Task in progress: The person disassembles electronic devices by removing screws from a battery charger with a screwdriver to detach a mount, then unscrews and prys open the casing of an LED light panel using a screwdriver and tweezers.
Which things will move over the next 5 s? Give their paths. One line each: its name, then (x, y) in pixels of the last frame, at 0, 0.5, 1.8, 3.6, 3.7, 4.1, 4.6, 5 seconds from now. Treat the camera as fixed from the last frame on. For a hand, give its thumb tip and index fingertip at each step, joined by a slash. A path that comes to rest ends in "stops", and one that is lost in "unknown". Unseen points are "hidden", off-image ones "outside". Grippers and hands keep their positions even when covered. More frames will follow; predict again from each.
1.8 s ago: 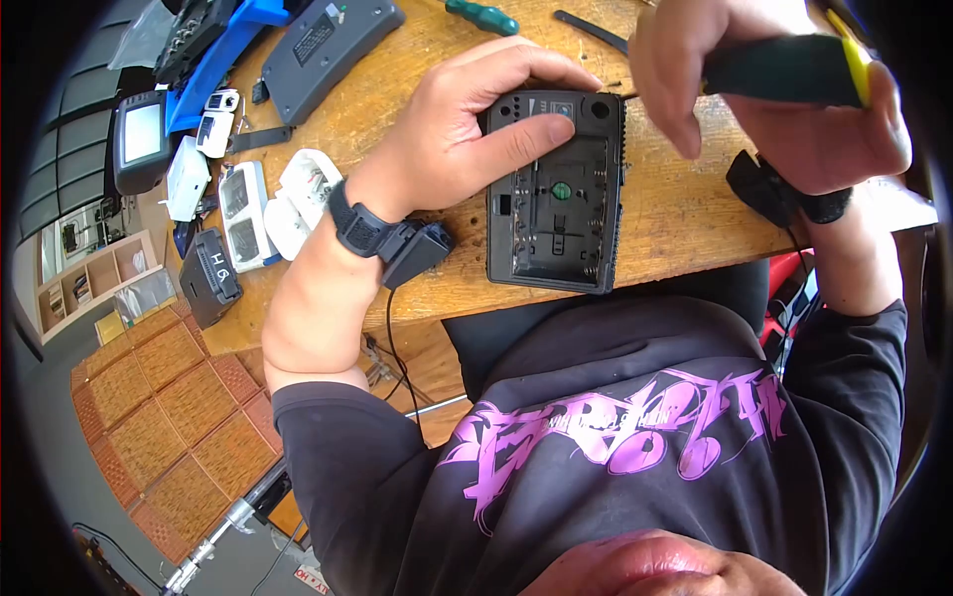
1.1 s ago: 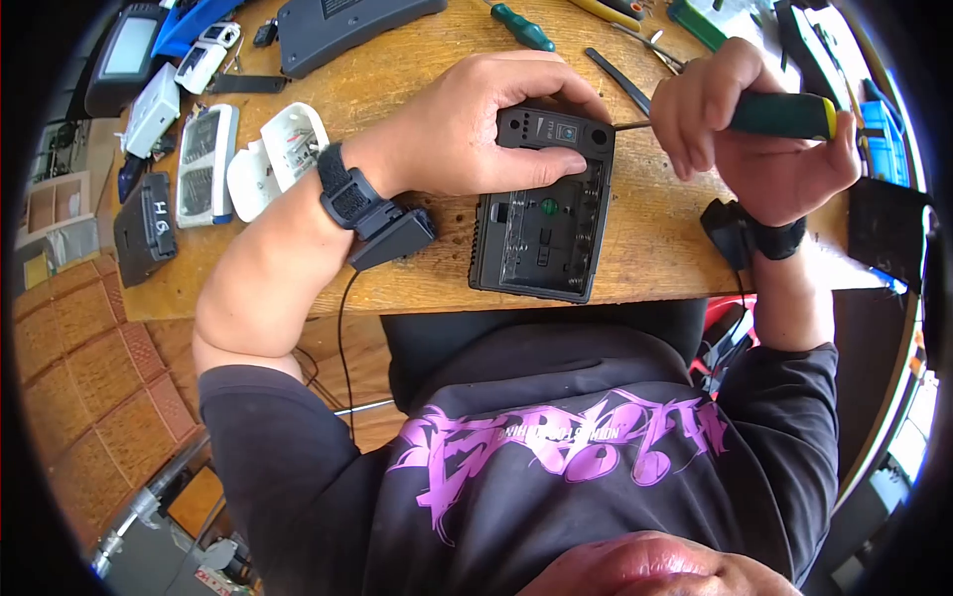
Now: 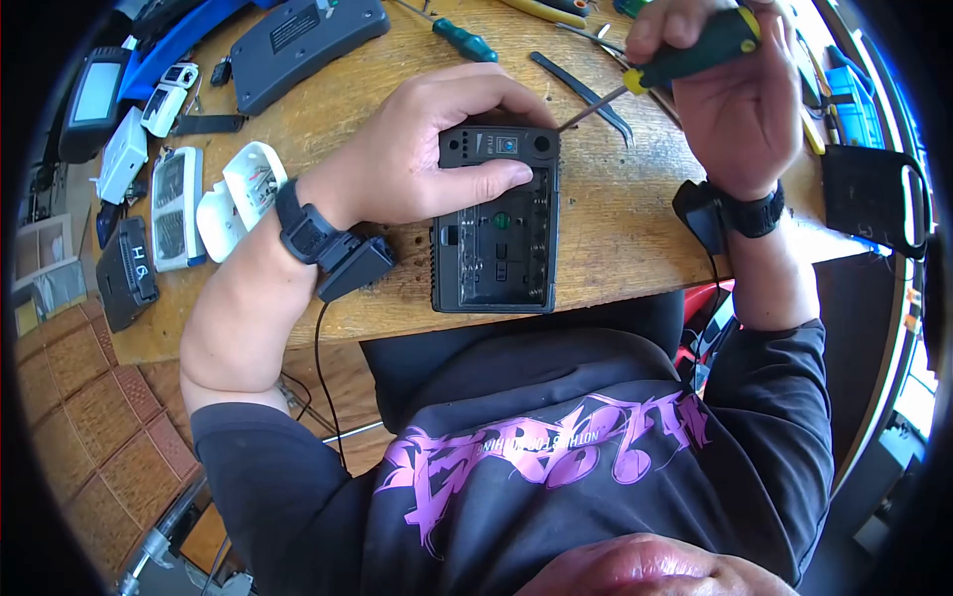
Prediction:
screwdriver with dark green and yellow handle: (663, 66) (669, 82) (669, 94) (659, 85) (661, 87) (668, 89) (652, 84) (652, 84)
right hand: (798, 41)/outside (760, 69)/(719, 17) (740, 90)/outside (692, 94)/outside (689, 93)/outside (688, 108)/(756, 8) (705, 88)/outside (708, 85)/outside

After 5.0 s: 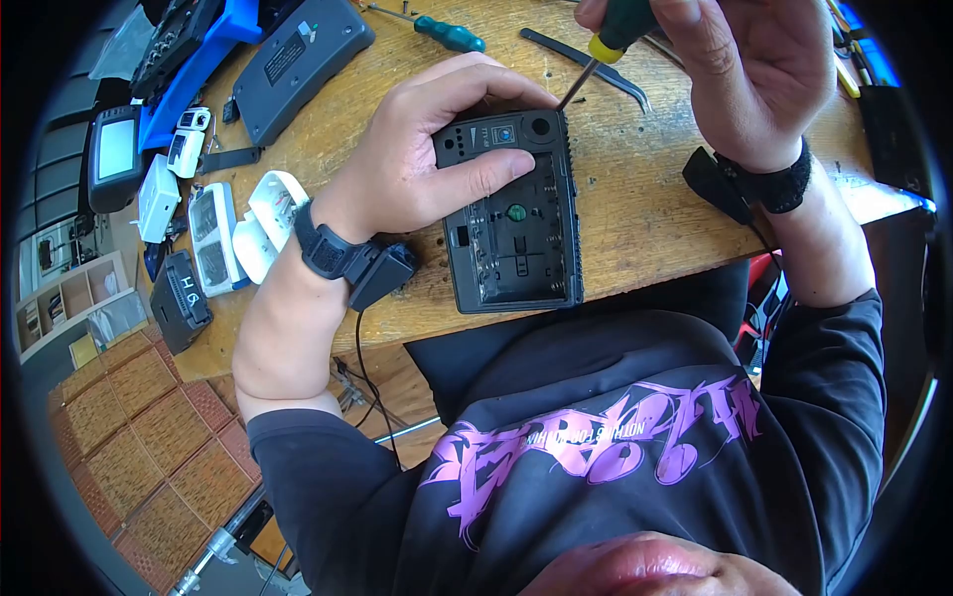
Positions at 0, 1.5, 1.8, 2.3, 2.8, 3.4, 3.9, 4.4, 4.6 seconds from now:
screwdriver with dark green and yellow handle: (614, 36) (605, 50) (607, 56) (616, 64) (612, 49) (608, 38) (607, 48) (602, 57) (610, 61)

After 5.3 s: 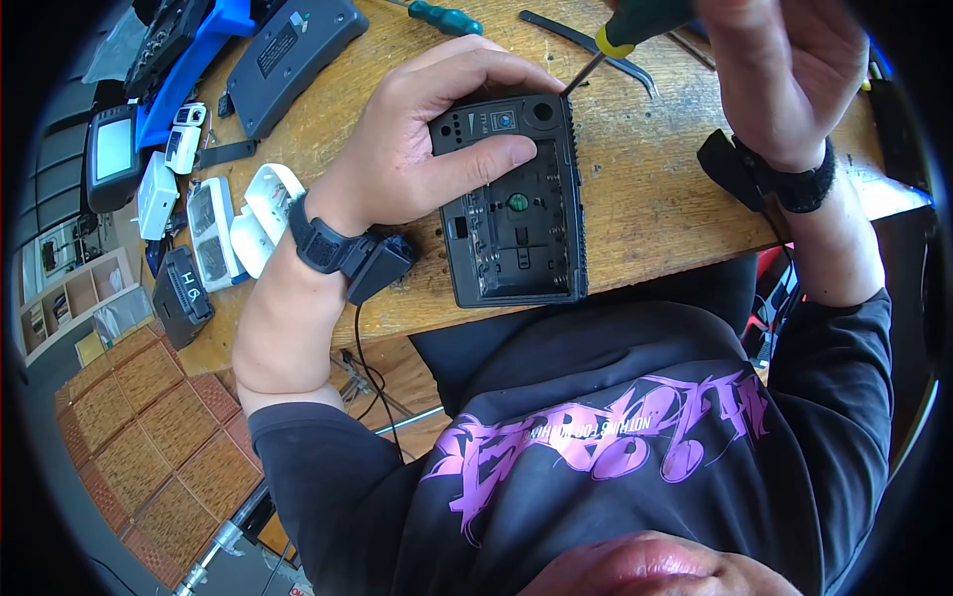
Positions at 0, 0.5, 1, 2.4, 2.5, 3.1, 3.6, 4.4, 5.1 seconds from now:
screwdriver with dark green and yellow handle: (624, 31) (627, 25) (626, 25) (606, 10) (600, 10) (591, 12) (587, 15) hidden hidden

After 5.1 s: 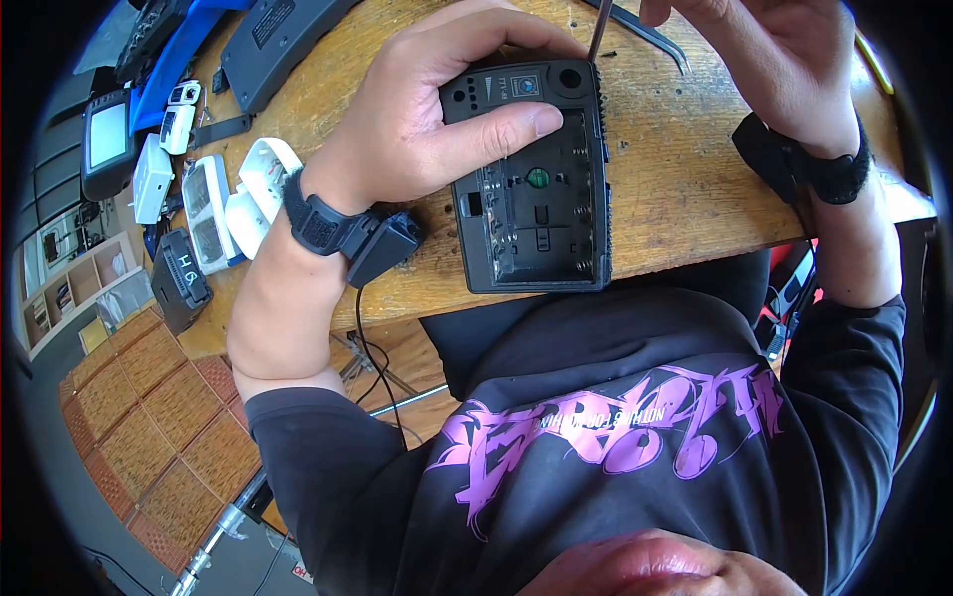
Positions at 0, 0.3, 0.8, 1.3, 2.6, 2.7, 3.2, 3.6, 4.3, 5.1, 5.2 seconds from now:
left hand: (543, 122)/(567, 48) (541, 120)/(565, 48) (541, 120)/(561, 48) (548, 126)/(569, 49) (561, 145)/(571, 55) (562, 143)/(571, 50) (567, 159)/(581, 60) (552, 153)/(570, 59) (568, 154)/(590, 66) (552, 133)/(586, 59) (565, 139)/(596, 59)

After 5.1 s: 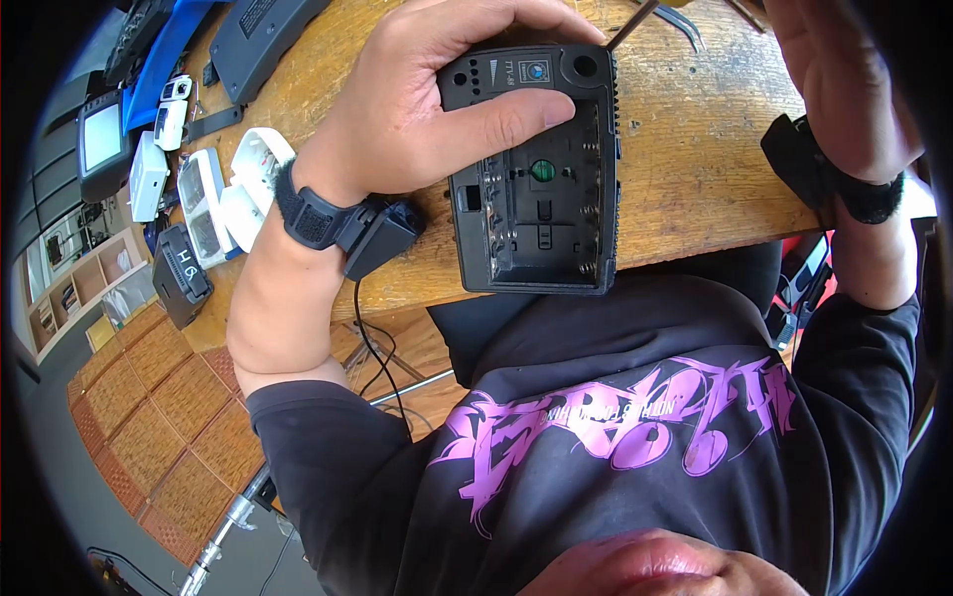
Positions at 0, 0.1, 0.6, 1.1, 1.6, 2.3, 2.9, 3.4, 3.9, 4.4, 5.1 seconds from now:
black LED light panel with open battery compartment: (536, 168) (535, 168) (533, 169) (532, 169) (533, 168) hidden hidden (532, 169) (535, 167) (547, 211) (537, 200)

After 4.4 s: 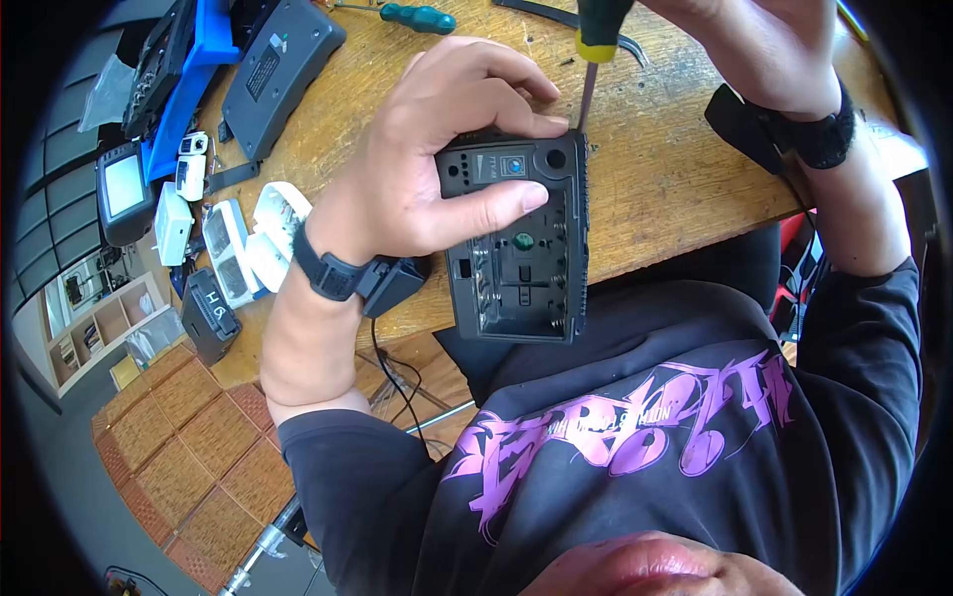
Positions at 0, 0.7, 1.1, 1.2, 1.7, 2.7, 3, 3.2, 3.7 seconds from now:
black LED light panel with open battery compartment: (515, 238) (506, 230) (505, 232) (505, 232) (506, 222) stops
screwdriver with dark green and yellow handle: hidden hidden (576, 38) (581, 35) outside (584, 78) (584, 83) (594, 78) (572, 104)
left hand: (520, 192)/(537, 127) (518, 192)/(530, 121) (524, 190)/(530, 133) (525, 186)/(532, 130) (516, 171)/(531, 113) (517, 175)/(532, 109) stops

